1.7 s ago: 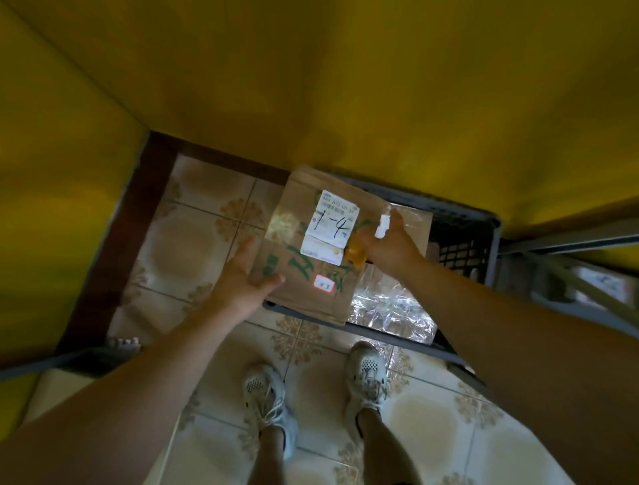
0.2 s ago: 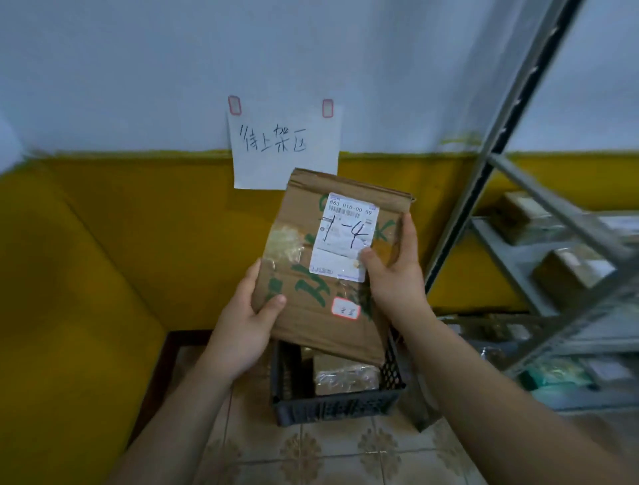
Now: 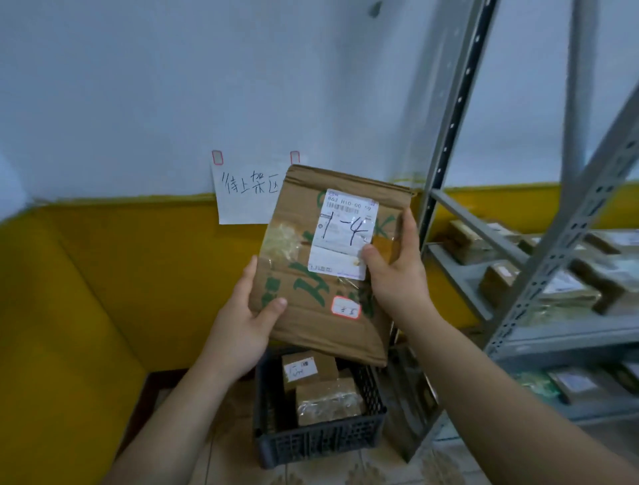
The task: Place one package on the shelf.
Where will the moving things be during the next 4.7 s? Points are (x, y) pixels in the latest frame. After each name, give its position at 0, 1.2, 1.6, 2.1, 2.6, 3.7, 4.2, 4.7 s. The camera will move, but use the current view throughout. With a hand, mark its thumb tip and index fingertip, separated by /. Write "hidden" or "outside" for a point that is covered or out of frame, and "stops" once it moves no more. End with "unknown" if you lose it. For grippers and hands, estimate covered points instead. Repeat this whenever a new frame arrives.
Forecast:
cardboard box with green print and orange tape, labeled 1-4: (333, 262) outside outside outside outside outside outside outside
left hand: (283, 293)/(254, 249) outside outside outside outside outside outside outside
right hand: (370, 242)/(411, 203) outside outside outside outside outside outside outside

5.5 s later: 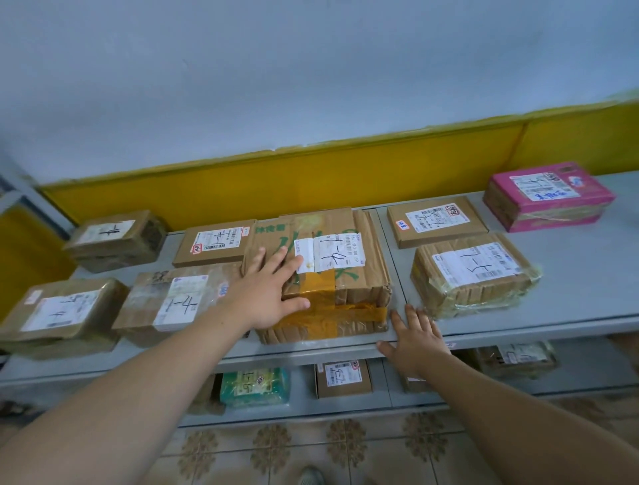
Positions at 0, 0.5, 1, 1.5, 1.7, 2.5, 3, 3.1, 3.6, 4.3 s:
cardboard box with green print and orange tape, labeled 1-4: (319, 272) (311, 257) stops
clear-taped cardboard box with red stripe, labeled 1-5: hidden hidden hidden (75, 387) (75, 387) (75, 387) (75, 387) (75, 387) (75, 387) (60, 383)
left hand: (309, 298)/(301, 251) (291, 318)/(279, 268) outside outside outside outside outside outside (14, 388)/(22, 379) (37, 387)/(36, 380)
right hand: (376, 337)/(393, 303) (405, 304)/(415, 268) (86, 396)/(121, 311) outside outside outside outside outside (64, 372)/(87, 362) (78, 363)/(101, 359)

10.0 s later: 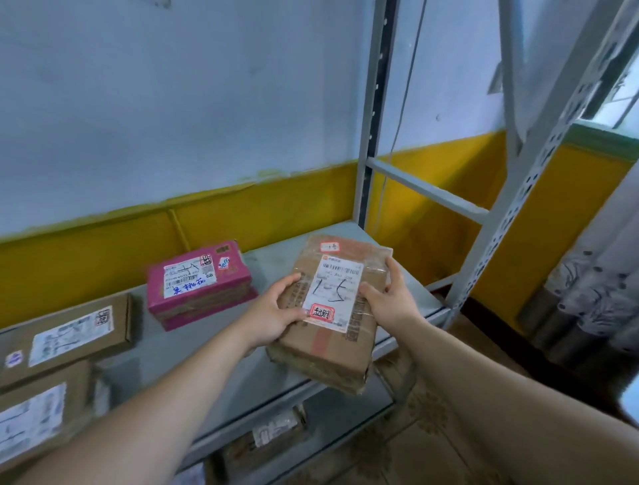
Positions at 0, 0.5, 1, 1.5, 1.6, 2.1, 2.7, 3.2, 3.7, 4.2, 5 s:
clear-taped cardboard box with red stripe, labeled 1-5: (332, 306) (341, 272) (324, 239) (314, 227) (312, 224) (311, 219) (316, 216) hidden hidden hidden hidden
left hand: (306, 311)/(302, 272) (313, 274)/(309, 249) (250, 265)/(232, 250) (251, 268)/(232, 249) (251, 268)/(232, 249) (251, 266)/(233, 248) (200, 274)/(170, 255) outside unknown
right hand: (359, 282)/(386, 251) (349, 260)/(358, 235) (317, 242)/(325, 226) (291, 232)/(304, 216) (289, 229)/(302, 214) (286, 224)/(299, 210) (222, 231)/(231, 215) outside unknown

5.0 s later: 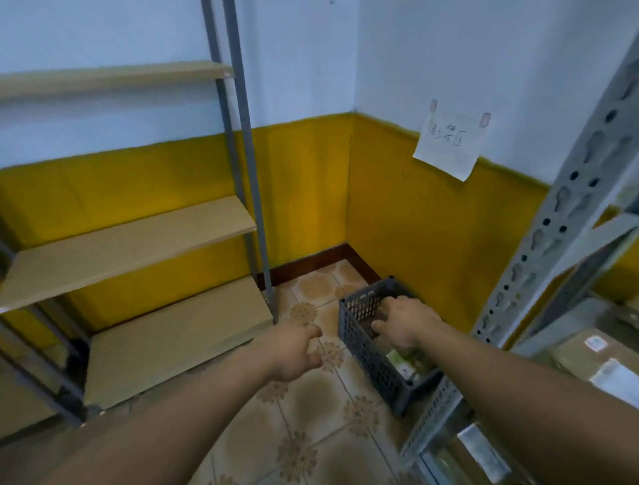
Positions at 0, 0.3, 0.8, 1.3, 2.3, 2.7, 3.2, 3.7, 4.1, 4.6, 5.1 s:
plain brown cardboard box, labeled 1-5: hidden (402, 312) (402, 312) (402, 312) (405, 310) (404, 272) (395, 173) (360, 115) (311, 75) (274, 156) hidden
left hand: (325, 355)/(320, 327) (338, 287)/(338, 276) (361, 247)/(366, 248) (385, 268)/(386, 269) (389, 308)/(395, 299) (385, 269)/(393, 258) (380, 185)/(390, 152) (347, 129)/(344, 107) (307, 112)/(310, 64) (282, 178)/(304, 128) unknown
right hand: (370, 318)/(383, 308) (381, 276)/(395, 274) (409, 257)/(425, 266) (436, 282)/(443, 292) (417, 321)/(433, 328) (413, 288)/(434, 286) (412, 191)/(435, 195) (389, 124)/(442, 128) (346, 83)/(384, 58) (311, 164)/(349, 151) unknown

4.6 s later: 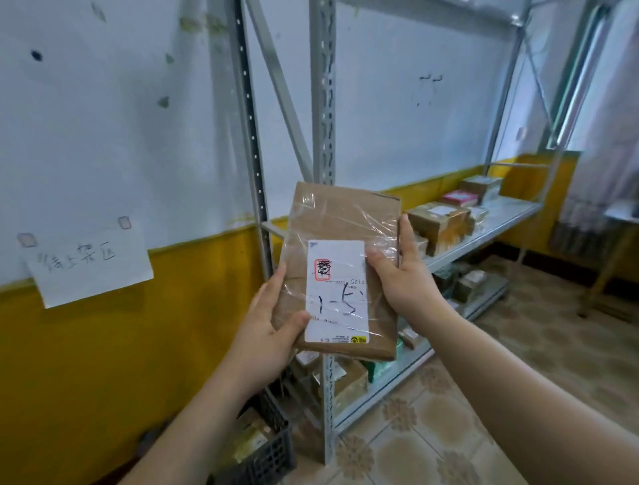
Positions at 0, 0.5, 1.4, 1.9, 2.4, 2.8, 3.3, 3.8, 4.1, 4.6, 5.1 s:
plain brown cardboard box, labeled 1-5: (341, 270) (604, 256) (600, 206) (617, 189) (559, 183) (525, 190) (508, 200) (505, 201) (499, 200) stops
left hand: (307, 307)/(286, 252) (570, 268)/(546, 226) (580, 204)/(572, 186) (601, 187)/(591, 174) (548, 181)/(539, 173) (516, 189)/(507, 183) (500, 197)/(490, 194) (509, 201)/(495, 196) (488, 199)/(482, 196) (496, 196)/(482, 194) (500, 194)/(484, 192)
right hand: (371, 242)/(406, 207) (625, 232)/outside (619, 195)/outside (633, 178)/outside (569, 174)/(585, 167) (532, 182)/(541, 176) (511, 196)/(511, 193) (504, 193)/(497, 191) (504, 193)/(499, 192) (503, 193)/(498, 197) (510, 211)/(501, 208)

